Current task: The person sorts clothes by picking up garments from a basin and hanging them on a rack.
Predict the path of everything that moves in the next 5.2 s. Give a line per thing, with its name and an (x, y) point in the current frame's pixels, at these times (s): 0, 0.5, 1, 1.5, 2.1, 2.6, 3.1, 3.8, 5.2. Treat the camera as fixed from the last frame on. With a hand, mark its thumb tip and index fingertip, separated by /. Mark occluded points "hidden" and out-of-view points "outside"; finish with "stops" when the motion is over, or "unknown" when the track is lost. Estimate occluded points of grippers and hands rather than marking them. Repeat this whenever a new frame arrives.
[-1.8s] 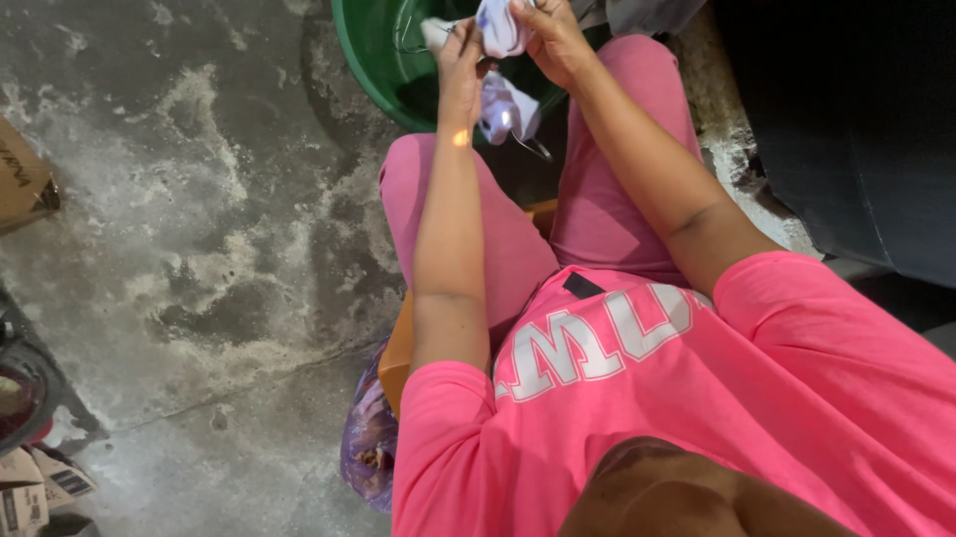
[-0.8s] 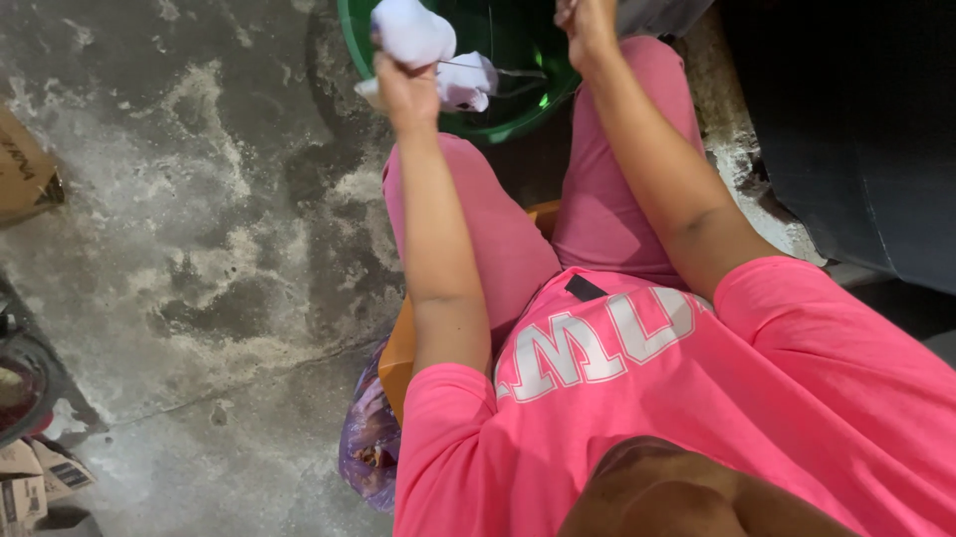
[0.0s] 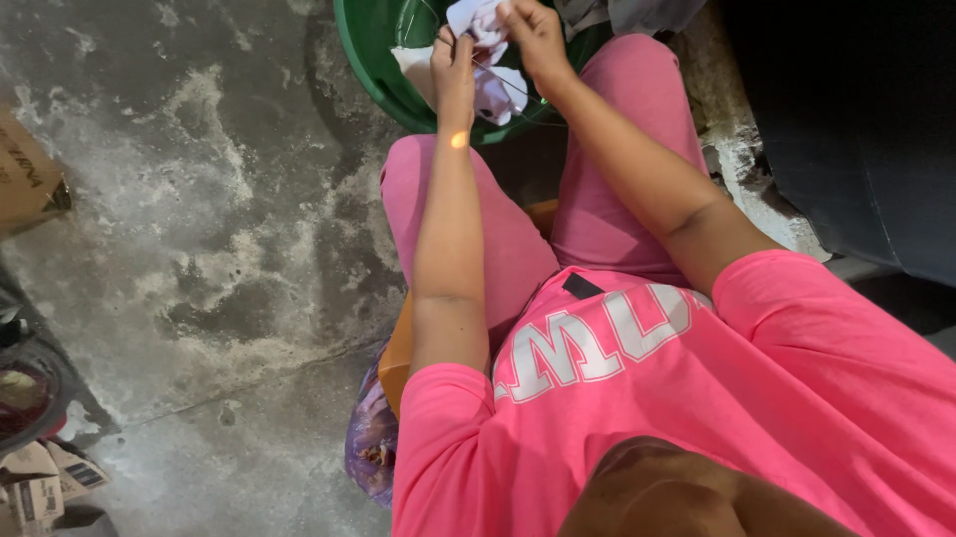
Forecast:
wire hanger with small pale socks: (471, 82) (473, 76) (467, 74) (456, 82) (417, 83) (477, 75) (450, 77) (467, 82) (457, 90)
lavender-white sock: (481, 22) (486, 29) (478, 24) (473, 21) (463, 13) (477, 22) (477, 24) (493, 30) (501, 36)
left hand: (467, 36)/(472, 27) (470, 39)/(472, 27) (458, 28)/(464, 38) (434, 27)/(449, 35) (461, 29)/(464, 32) (477, 30)/(480, 38) (461, 27)/(471, 38) (482, 34)/(477, 14) (449, 35)/(452, 44)
right hand: (503, 8)/(493, 19) (508, 0)/(499, 18) (499, 13)/(511, 10) (505, 3)/(506, 7) (488, 37)/(489, 30) (494, 14)/(502, 29) (492, 19)/(494, 20) (493, 20)/(485, 14) (511, 6)/(515, 4)

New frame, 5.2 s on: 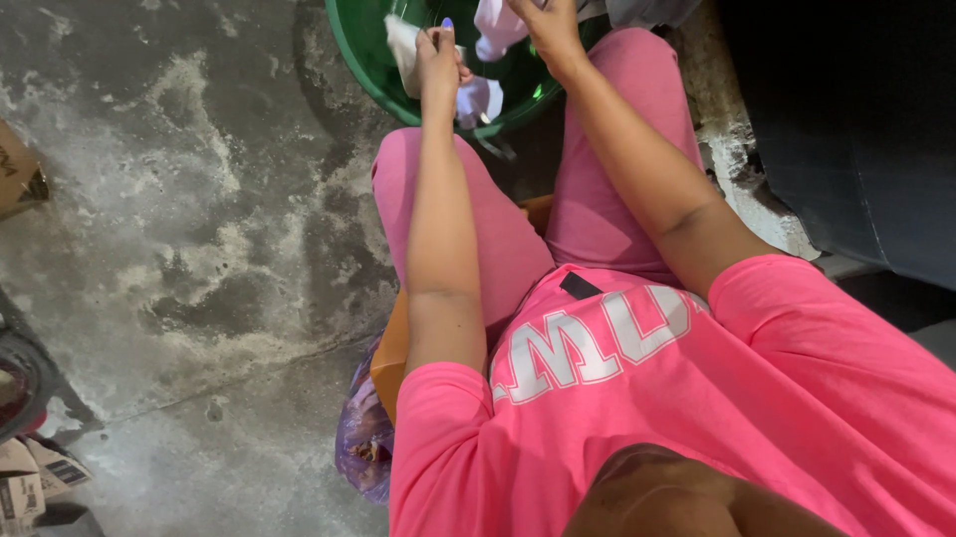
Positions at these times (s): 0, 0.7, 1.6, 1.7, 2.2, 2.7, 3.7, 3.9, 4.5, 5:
wire hanger with small pale socks: (453, 82) (494, 74) (511, 83) (511, 83) (491, 72) (484, 94) stops
lavender-white sock: (499, 27) (491, 29) (440, 59) (445, 63) hidden hidden hidden hidden hidden hidden
left hand: (445, 25)/(448, 35) (484, 13)/(497, 14) (528, 30)/(540, 39) (521, 25)/(533, 38) (482, 12)/(498, 30) stops
right hand: outside (484, 49)/(479, 30) (462, 77)/(460, 39) (459, 81)/(461, 52) (460, 122)/(457, 109) (474, 64)/(472, 14) (478, 73)/(477, 55) (478, 70)/(475, 54) (483, 68)/(474, 50) (475, 73)/(467, 46)

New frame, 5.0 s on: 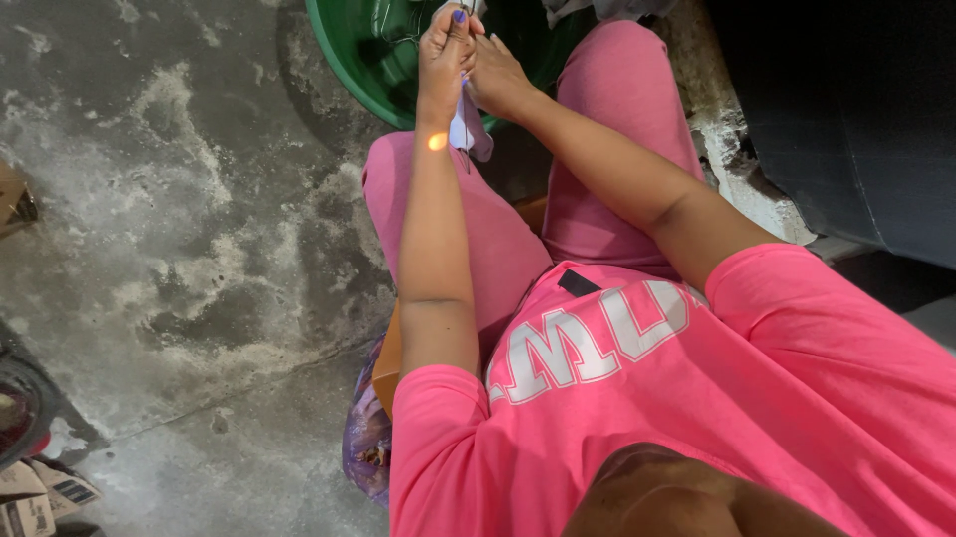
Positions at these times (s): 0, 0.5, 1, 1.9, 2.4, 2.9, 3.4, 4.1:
wire hanger with small pale socks: (466, 92) (466, 92) (469, 87) (450, 73) (402, 68) (408, 32) (417, 56) (421, 60)
lavender-white sock: hidden hidden hidden (452, 94) (426, 83) (434, 52) (438, 68) (439, 73)
left hand: (457, 13)/(476, 32) (455, 14)/(473, 34) (463, 14)/(478, 35) (415, 9)/(433, 24) (372, 13)/(392, 10) (386, 8)/outside (395, 5)/outside (396, 4)/outside
right hand: (461, 73)/(451, 46) (461, 87)/(447, 56) (468, 73)/(457, 38) (481, 1)/(489, 18) (463, 20)/(459, 15) (442, 65)/(457, 71) (443, 65)/(475, 76) (441, 80)/(466, 89)

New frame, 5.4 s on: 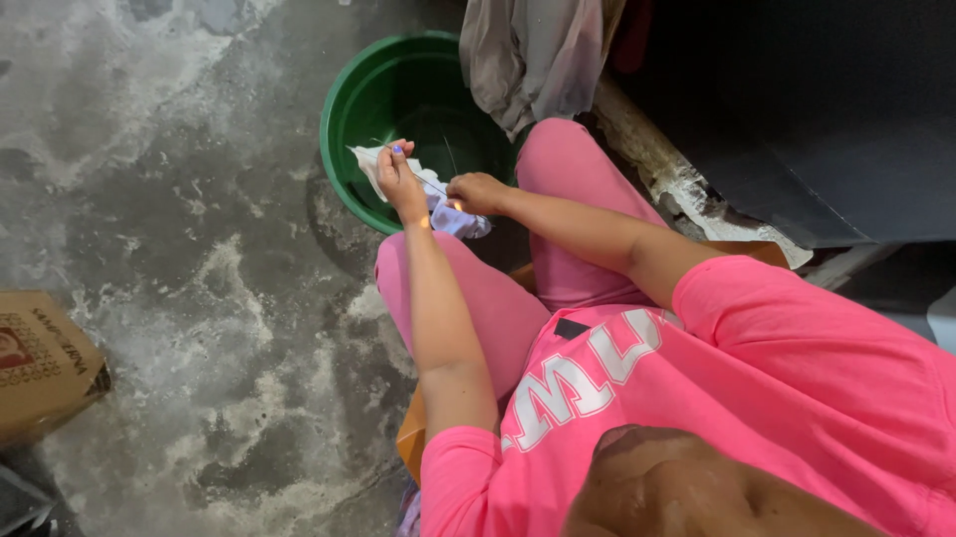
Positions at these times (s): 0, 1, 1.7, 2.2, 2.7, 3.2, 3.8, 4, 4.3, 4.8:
wire hanger with small pale socks: (423, 186) (456, 184) (441, 192) (448, 188) (439, 183) (397, 140) outside outside outside outside
lavender-white sock: (430, 189) hidden (449, 204) (449, 200) (438, 169) (394, 122) outside outside outside outside
left hand: (395, 147)/(404, 144) (420, 165)/(433, 161) (406, 170)/(419, 167) (416, 164)/(431, 164) (416, 170)/(430, 172) (388, 136)/(407, 139) outside outside outside outside
right hand: (448, 206)/(456, 202) (447, 203)/(445, 200) (451, 200)/(448, 197) (442, 193)/(442, 198) (453, 193)/(453, 202) (483, 168)/(480, 174) outside outside outside outside

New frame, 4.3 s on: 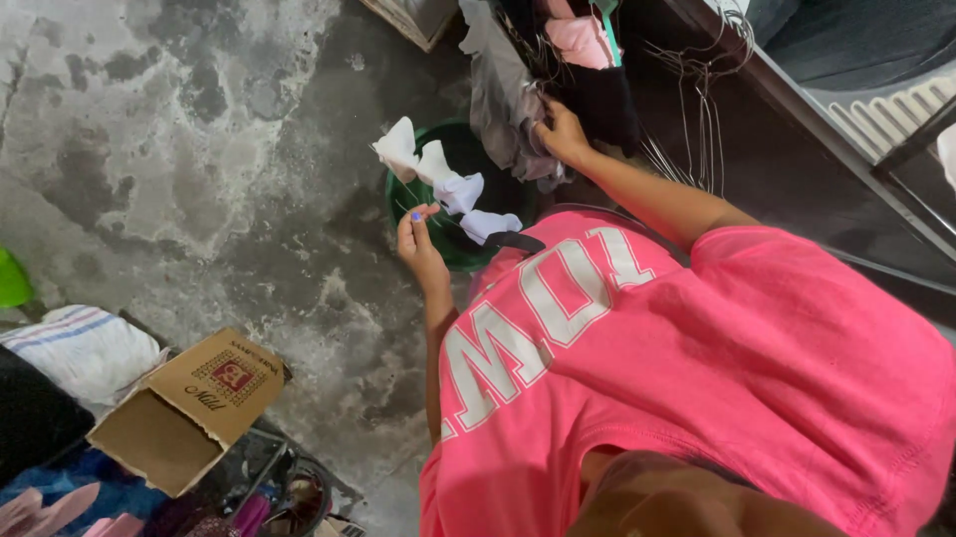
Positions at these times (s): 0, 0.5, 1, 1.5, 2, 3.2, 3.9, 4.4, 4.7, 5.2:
wire hanger with small pale socks: (445, 183) (450, 189) (478, 175) (463, 186) (459, 197) (465, 187) (467, 179) (462, 174) stops
pale blue garment on a hanger: (532, 119) (524, 129) (490, 131) (483, 163) (474, 176) (469, 160) (473, 154) (470, 152) (476, 147) (464, 143)
bunch of gray and white clothes on hangers: (497, 87) (497, 87) (497, 87) (497, 87) (497, 87) (511, 100) (519, 111) (522, 114) (527, 120) (478, 122)
left hand: (415, 217)/(424, 208) (427, 207)/(436, 199) (465, 175)/(456, 154) (454, 180)/(467, 179) (455, 186)/(466, 182) (463, 184)/(473, 176) (471, 180)/(482, 173) (470, 174)/(481, 168) (478, 165)/(489, 158) (473, 167)/(477, 162)
right hand: (536, 126)/(544, 94) (526, 117)/(525, 122) (514, 168)/(513, 180) (521, 163)/(516, 154) (535, 126)/(545, 85) (529, 72)/(524, 73) (533, 91)/(530, 86) (547, 96)/(556, 80) (543, 107)/(557, 93) (493, 163)/(495, 153)

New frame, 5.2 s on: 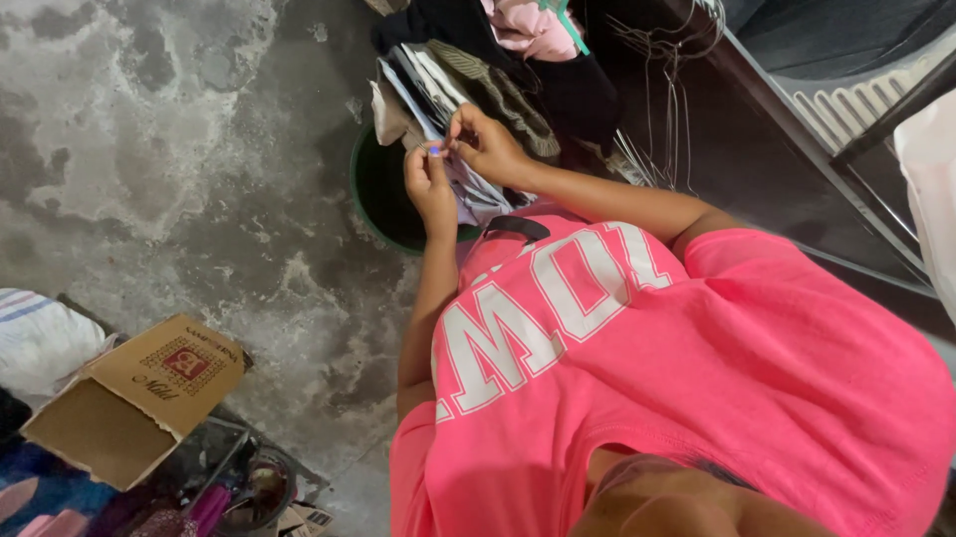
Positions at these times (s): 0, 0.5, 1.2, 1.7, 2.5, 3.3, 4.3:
wire hanger with small pale socks: (421, 149) (406, 173) (401, 176) (409, 172) (416, 167) (414, 173) (374, 236)
pale blue garment on a hanger: (424, 122) (453, 208) (457, 207) (469, 205) (475, 204) (473, 207) hidden
bunch of gray and white clothes on hangers: (445, 101) (416, 121) (425, 149) (437, 145) (442, 142) (443, 147) (348, 227)
olive green garment on a hanger: (500, 92) (500, 92) (500, 92) (500, 92) (492, 106) (484, 145) (276, 304)
left hand: (435, 148)/(439, 144) (428, 172)/(431, 157) (433, 189)/(429, 163) (442, 186)/(435, 158) (451, 187)/(445, 157) (451, 188)/(444, 158) (435, 228)/(427, 218)
right hand: (455, 145)/(457, 134) (442, 182)/(429, 167) (509, 135)/(499, 125) (527, 100)/(536, 66) (516, 88)/(512, 83) (492, 126)/(484, 126) (425, 228)/(417, 222)

